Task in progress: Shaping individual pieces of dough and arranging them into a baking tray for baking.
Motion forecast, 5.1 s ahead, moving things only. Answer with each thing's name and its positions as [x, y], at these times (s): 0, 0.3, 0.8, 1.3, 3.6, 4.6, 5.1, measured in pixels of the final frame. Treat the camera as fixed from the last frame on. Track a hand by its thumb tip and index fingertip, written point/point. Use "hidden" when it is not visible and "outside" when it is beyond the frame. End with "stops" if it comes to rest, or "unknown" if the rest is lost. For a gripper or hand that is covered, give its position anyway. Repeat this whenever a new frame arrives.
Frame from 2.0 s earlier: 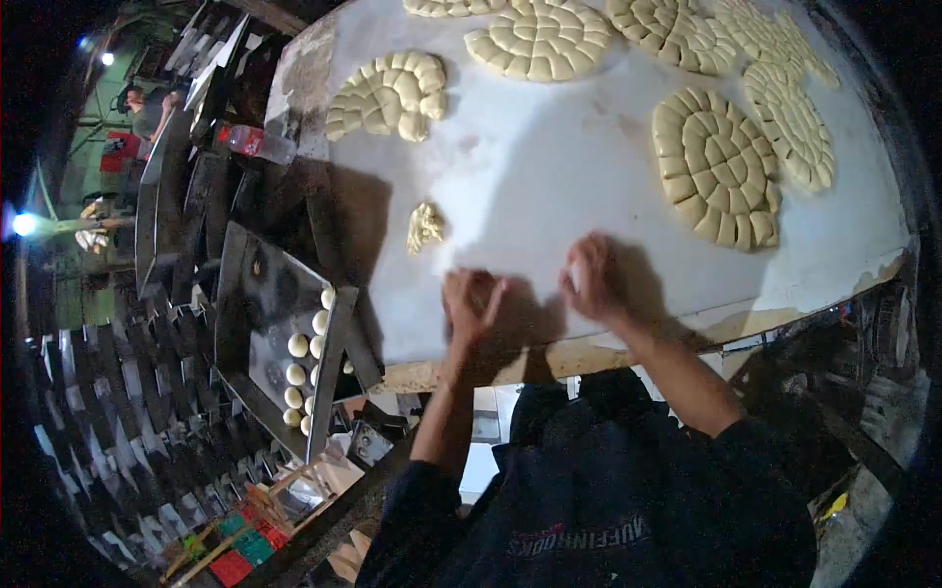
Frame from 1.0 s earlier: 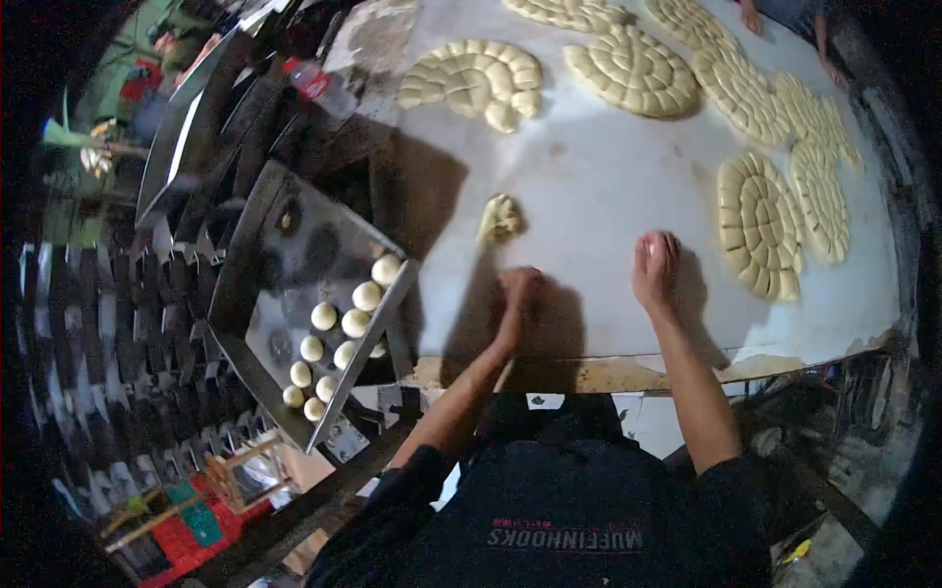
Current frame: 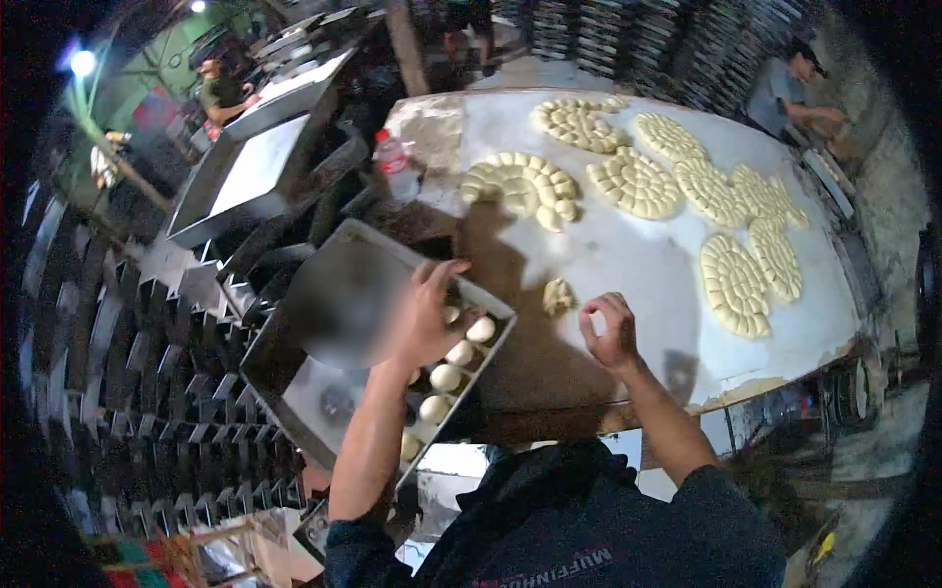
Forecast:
pale dough piece: hidden [558, 213] [561, 242] [556, 368] hidden [319, 439] [319, 439]
pale dough piece: hidden hidden hidden [528, 203] [649, 334] [337, 412] [337, 412]
left hand: [479, 310]/[462, 266] [563, 222]/[561, 230] [564, 240]/[553, 248] [559, 382]/[546, 370] [596, 401]/[600, 380] [498, 396]/[499, 317] [514, 191]/[519, 204]
right hand: [587, 313]/[589, 312] [656, 349]/[655, 344] [652, 340]/[655, 332] [527, 195]/[541, 187] [645, 331]/[648, 330] [589, 293]/[592, 295] [681, 358]/[683, 359]

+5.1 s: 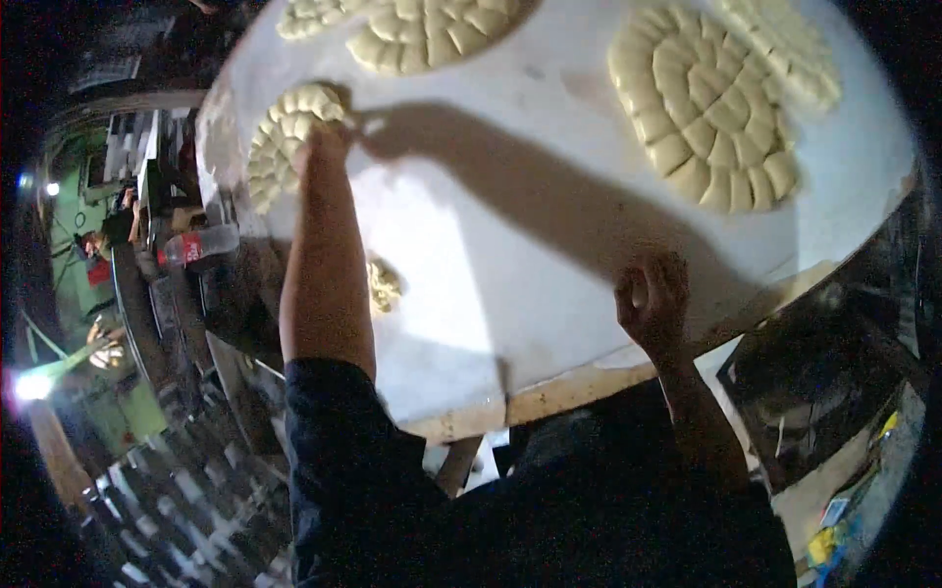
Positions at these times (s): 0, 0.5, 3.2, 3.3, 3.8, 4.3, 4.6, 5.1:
pale dough piece: [327, 129] [410, 171] hidden hidden hidden hidden hidden hidden
pale dough piece: hidden hidden [581, 286] [597, 290] [403, 406] [546, 347] [552, 329] [560, 298]
left hand: [314, 135]/[335, 136] [405, 156]/[424, 162] [503, 366]/[495, 340] [506, 366]/[501, 340] [399, 424]/[383, 397] [515, 377]/[515, 361] [436, 293]/[389, 273] [397, 350]/[387, 336]
right hand: [631, 275]/[638, 273] [635, 280]/[645, 273] [565, 285]/[569, 281] [586, 283]/[590, 281] [385, 405]/[398, 400] [518, 342]/[543, 342] [630, 229]/[643, 233] [620, 256]/[629, 243]

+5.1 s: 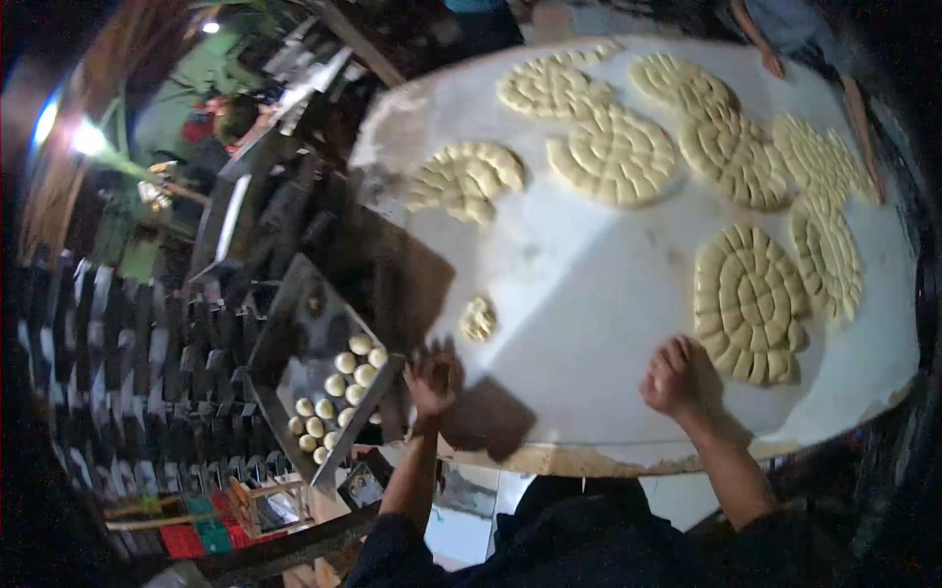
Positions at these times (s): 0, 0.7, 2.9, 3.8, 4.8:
pale dough piece: [600, 388] [619, 365] [323, 365] stops
pale dough piece: hidden hidden hidden [652, 412] [633, 340]
left hand: [453, 368]/[450, 355] [487, 372]/[475, 356] [545, 331]/[528, 316] [484, 374]/[471, 355] [476, 381]/[474, 369]
right hand: [651, 379]/[661, 371] [615, 363]/[619, 360] [632, 367]/[620, 367] [652, 391]/[664, 386] [629, 326]/[631, 320]

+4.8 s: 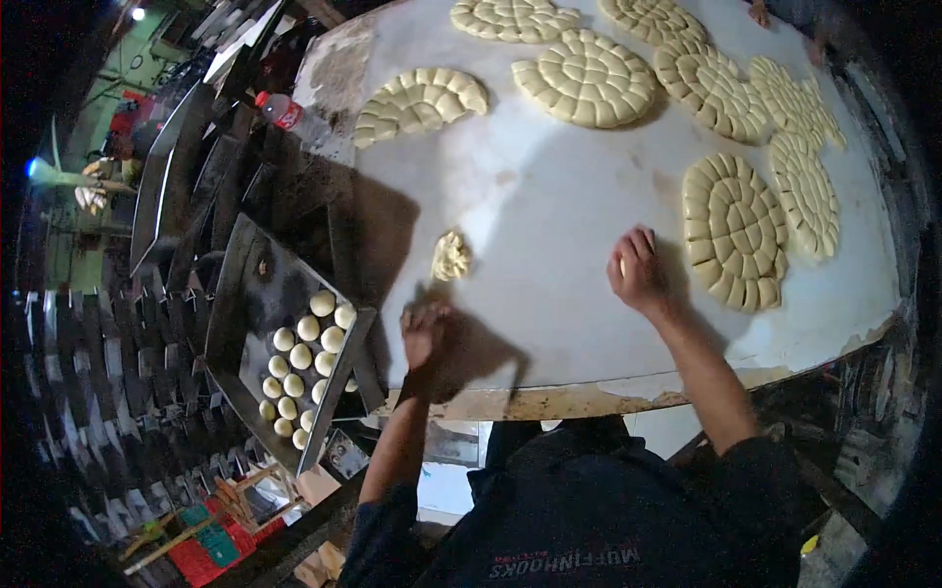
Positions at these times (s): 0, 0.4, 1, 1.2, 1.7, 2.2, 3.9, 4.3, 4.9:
pale dough piece: hidden hidden [400, 407] hidden hidden hidden hidden hidden [286, 319]
pale dough piece: [623, 268] [609, 309] [615, 302] [617, 299] [622, 293] [623, 269] hidden hidden [296, 295]
pale dough piece: hidden hidden hidden hidden hidden hidden [320, 112] [399, 125] [373, 259]
left hand: [454, 328]/[450, 314] [493, 363]/[502, 339] [427, 383]/[427, 372] [443, 371]/[444, 356] [457, 311]/[442, 300] [449, 305]/[444, 297] [382, 121]/[379, 120] [374, 113]/[390, 110] [399, 240]/[400, 243]
right hand: [616, 253]/[618, 247] [595, 296]/[595, 298] [447, 333]/[453, 325] [455, 242]/[455, 225] [617, 281]/[623, 277] [615, 254]/[619, 251] [649, 314]/[654, 314] [649, 303]/[655, 306] [635, 300]/[638, 302]

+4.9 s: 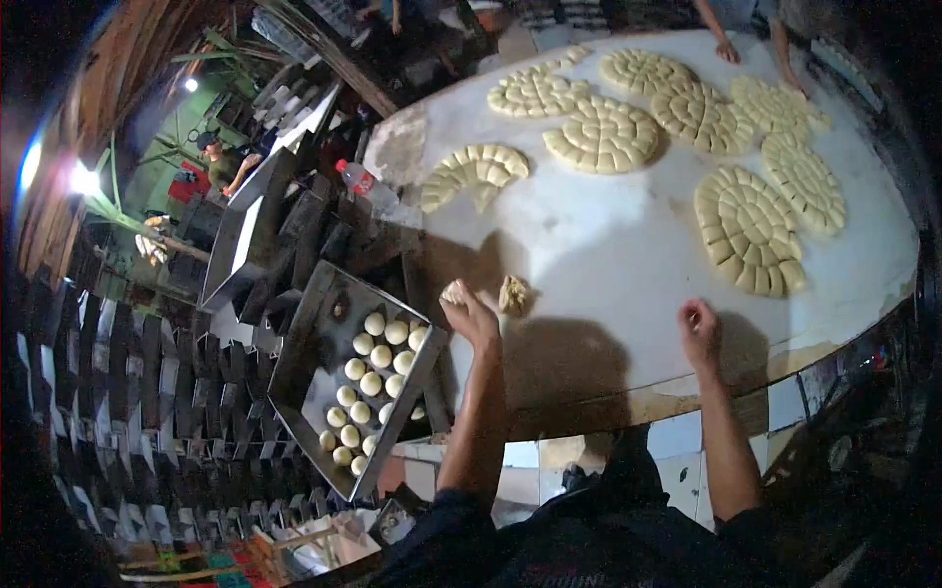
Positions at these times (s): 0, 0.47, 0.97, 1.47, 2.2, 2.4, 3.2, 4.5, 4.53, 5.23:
pale dough piece: [452, 294] [663, 327] [658, 311] [654, 336] [627, 357] [679, 333] [621, 305] [604, 343] [643, 326] [629, 289]
pale dough piece: hidden [478, 197] [491, 226] [505, 354] hidden hidden hidden [462, 414] [497, 374] hidden
left hand: [474, 276]/[475, 282] [507, 195]/[505, 190] [491, 232]/[476, 224] [512, 350]/[513, 352] [565, 390]/[552, 366] [511, 373]/[506, 360] [548, 360]/[546, 348] [508, 383]/[505, 377] [507, 371]/[504, 369] [574, 354]/[568, 339]
right hand: [679, 313]/[683, 314] [662, 326]/[669, 312] [662, 306]/[657, 292] [652, 331]/[661, 329] [631, 350]/[638, 345] [669, 330]/[671, 323] [620, 297]/[625, 296] [622, 331]/[624, 321] [638, 324]/[640, 315] [625, 277]/[629, 274]

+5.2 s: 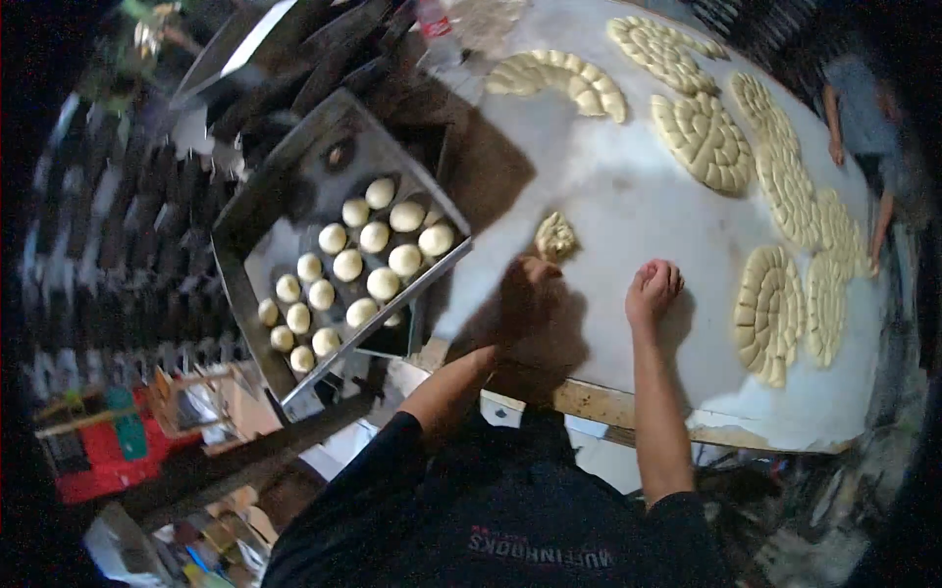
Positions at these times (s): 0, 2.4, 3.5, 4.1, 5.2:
pale dough piece: [648, 282] [253, 287] stops
pale dough piece: hidden [458, 237] hidden hidden [499, 339]
pale dough piece: hidden [696, 297] hidden [677, 316] [542, 355]
left hand: [560, 314]/[558, 294] [433, 237]/[442, 229] [501, 317]/[492, 303] [514, 316]/[513, 297] [499, 354]/[513, 312]
right hand: [648, 268]/[653, 267] [682, 279]/[684, 283] [646, 369]/[655, 363] [672, 311]/[678, 305] [542, 325]/[534, 328]

